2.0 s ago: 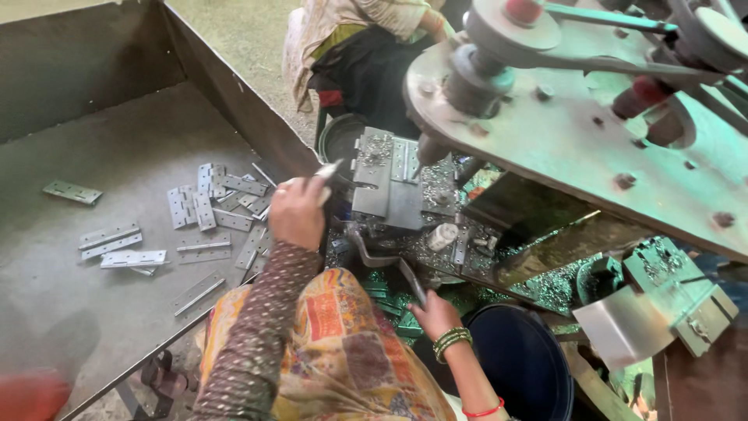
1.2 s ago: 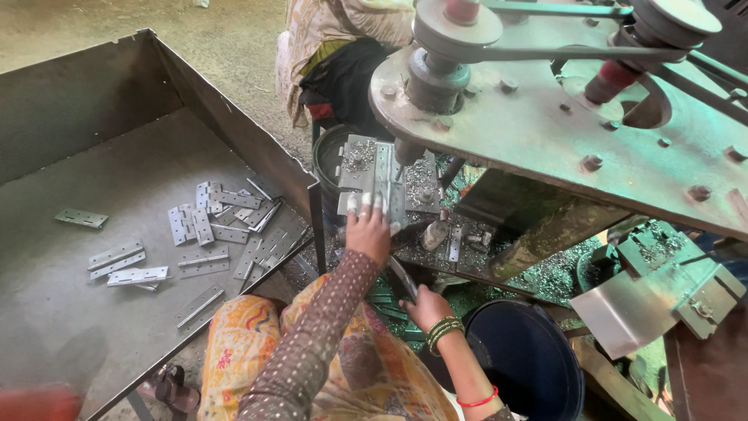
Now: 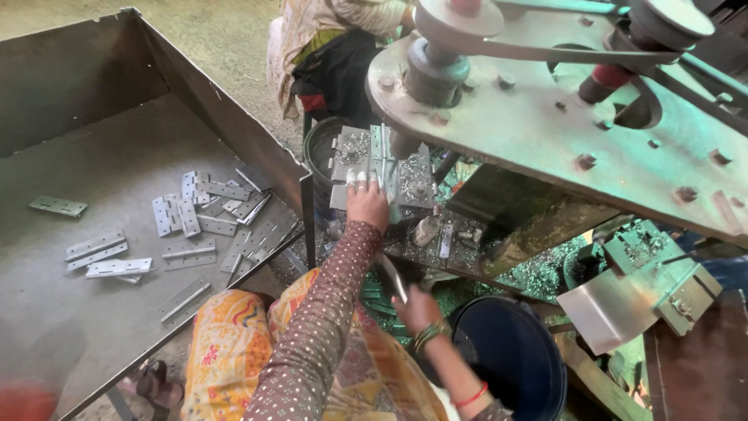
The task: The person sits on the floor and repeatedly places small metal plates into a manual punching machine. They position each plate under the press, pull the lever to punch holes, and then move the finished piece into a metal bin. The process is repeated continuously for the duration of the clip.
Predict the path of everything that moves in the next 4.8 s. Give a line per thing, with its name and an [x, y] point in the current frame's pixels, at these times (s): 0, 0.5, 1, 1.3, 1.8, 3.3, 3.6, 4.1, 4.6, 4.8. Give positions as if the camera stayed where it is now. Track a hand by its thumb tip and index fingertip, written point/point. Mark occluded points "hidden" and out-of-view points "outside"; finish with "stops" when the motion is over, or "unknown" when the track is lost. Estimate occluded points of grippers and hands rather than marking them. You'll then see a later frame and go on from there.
steel hinge plate: [383, 179] [383, 160] [385, 156] [384, 157] [394, 218] [383, 173] [383, 171] [383, 164] [385, 156] [385, 156]
left hand: [383, 208]/[377, 194] [381, 185]/[376, 181] [384, 189]/[377, 184] [382, 191]/[378, 187] [379, 226]/[382, 214] [380, 201]/[376, 188] [379, 198]/[374, 187] [381, 197]/[375, 186] [359, 197]/[357, 189] [255, 203]/[243, 195]

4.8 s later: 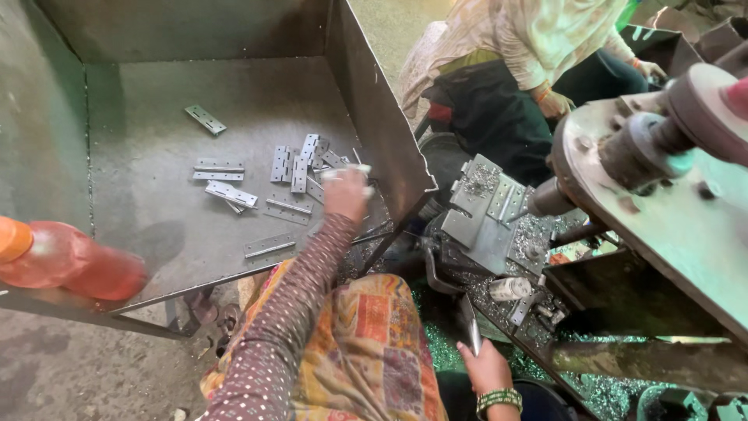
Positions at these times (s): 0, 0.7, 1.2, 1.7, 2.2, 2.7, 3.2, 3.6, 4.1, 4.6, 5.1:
bent metal lever handle: [464, 304] [464, 309] [462, 305] [462, 313] [449, 319] [450, 322] [446, 323] [448, 325] [469, 313] [472, 309] [466, 308]
steel hinge plate: [299, 175] [293, 174] [469, 206] [489, 247] [499, 232] [501, 223] [503, 215] [506, 203] [502, 279] [499, 224] [499, 231]
left hand: [365, 189]/[357, 177] [289, 187]/[275, 178] [449, 224]/[450, 208] [471, 273]/[470, 248] [480, 254]/[477, 240] [482, 242]/[480, 232] [481, 239]/[478, 230] [485, 234]/[483, 225] [476, 281]/[480, 267] [477, 252]/[494, 235] [480, 257]/[480, 245]
right hand: [461, 345]/[474, 357] [458, 347]/[471, 356] [454, 341]/[469, 351] [455, 340]/[469, 348] [441, 344]/[454, 347] [443, 347]/[454, 350] [437, 351]/[450, 351] [443, 348]/[454, 351] [461, 336]/[478, 340] [464, 335]/[480, 342] [458, 336]/[473, 343]

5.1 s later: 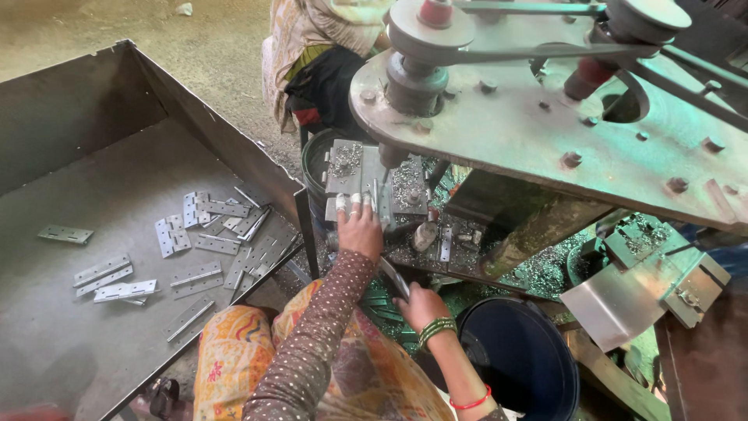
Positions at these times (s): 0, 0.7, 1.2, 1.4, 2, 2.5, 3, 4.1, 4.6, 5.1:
bent metal lever handle: [393, 275] [390, 292] [389, 292] [392, 288] [399, 280] [401, 277] [394, 278] [398, 282] stops
steel hinge plate: [376, 196] [376, 188] [373, 174] [377, 176] [377, 164] stops
steel hinge plate: [216, 244] [216, 244] [216, 244] [216, 244] [216, 244] [220, 241] [289, 195] [383, 205] [380, 201] [380, 189]
left hand: [376, 226]/[372, 215] [379, 210]/[372, 203] [376, 210]/[368, 202] [376, 208]/[373, 197] [334, 209]/[330, 201] [224, 250]/[232, 228] [278, 214]/[279, 196] [386, 228]/[374, 221] [375, 217]/[373, 204] [377, 221]/[372, 207]
right hand: [396, 303]/[413, 301] [393, 315]/[404, 316] [392, 320]/[405, 316] [399, 316]/[412, 316] [402, 314]/[422, 318] [403, 312]/[419, 313] stops

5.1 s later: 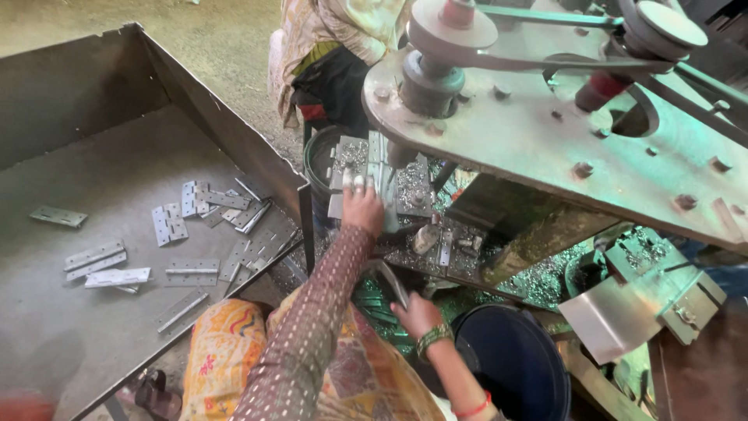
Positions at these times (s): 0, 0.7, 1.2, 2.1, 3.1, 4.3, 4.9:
bent metal lever handle: [392, 281] [389, 287] [393, 276] [395, 276] [391, 284] [401, 265] [398, 269]
steel hinge plate: [382, 184] [380, 162] [383, 218] [385, 211] [384, 181] [384, 161] [384, 161]
steel hinge plate: [192, 272] [192, 272] [192, 272] [192, 272] [192, 272] [192, 272] [184, 248]
left hand: [377, 216]/[373, 201] [382, 199]/[376, 193] [378, 239]/[378, 223] [379, 234]/[369, 219] [376, 213]/[374, 205] [289, 209]/[286, 200] [200, 246]/[191, 240]

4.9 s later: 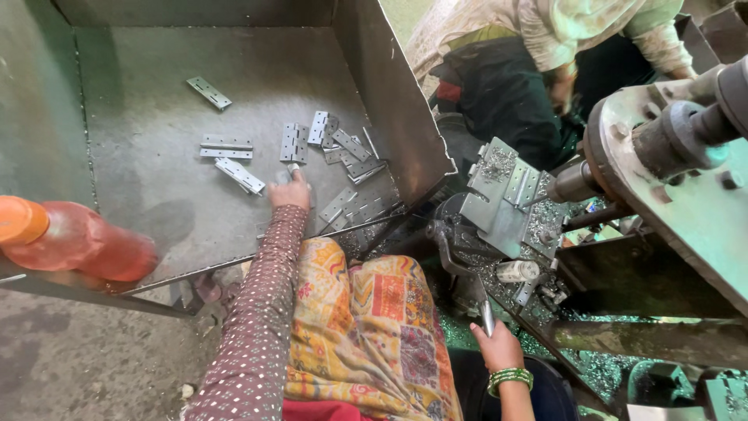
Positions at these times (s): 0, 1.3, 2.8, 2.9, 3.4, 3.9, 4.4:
bent metal lever handle: [480, 292] [478, 294] [459, 304] stops
steel hinge plate: [292, 178] [504, 206] [516, 220] [511, 227] [515, 218] [520, 204] [524, 202]
left hand: [303, 181]/[297, 172] [476, 230]/[470, 214] [491, 245]/[489, 231] [492, 243]/[489, 234] [491, 240]/[488, 233] [494, 230]/[492, 222] [502, 232]/[496, 223]
right hand: [472, 324]/[486, 334] [468, 325]/[484, 333] [451, 334]/[461, 335] [455, 330]/[468, 334] stops

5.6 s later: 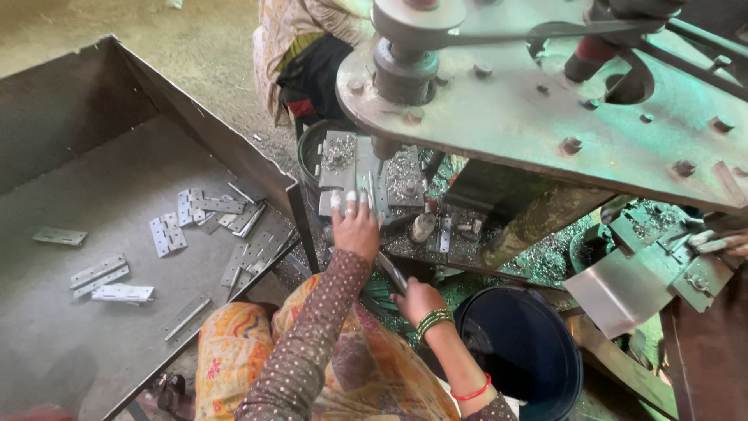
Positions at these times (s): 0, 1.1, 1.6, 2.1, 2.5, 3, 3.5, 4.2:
steel hinge plate: [372, 191] [370, 167] [367, 159] stops
steel hinge plate: [187, 317] [187, 317] [187, 317] [187, 317] [168, 285] [197, 292] [228, 226] [370, 196]
left hand: [373, 224]/[370, 211] [366, 205]/[363, 195] [374, 191]/[369, 186] [247, 252]/[247, 252] [190, 283]/[182, 275] [186, 276]/[179, 268] [235, 231]/[225, 226] [368, 221]/[364, 216]

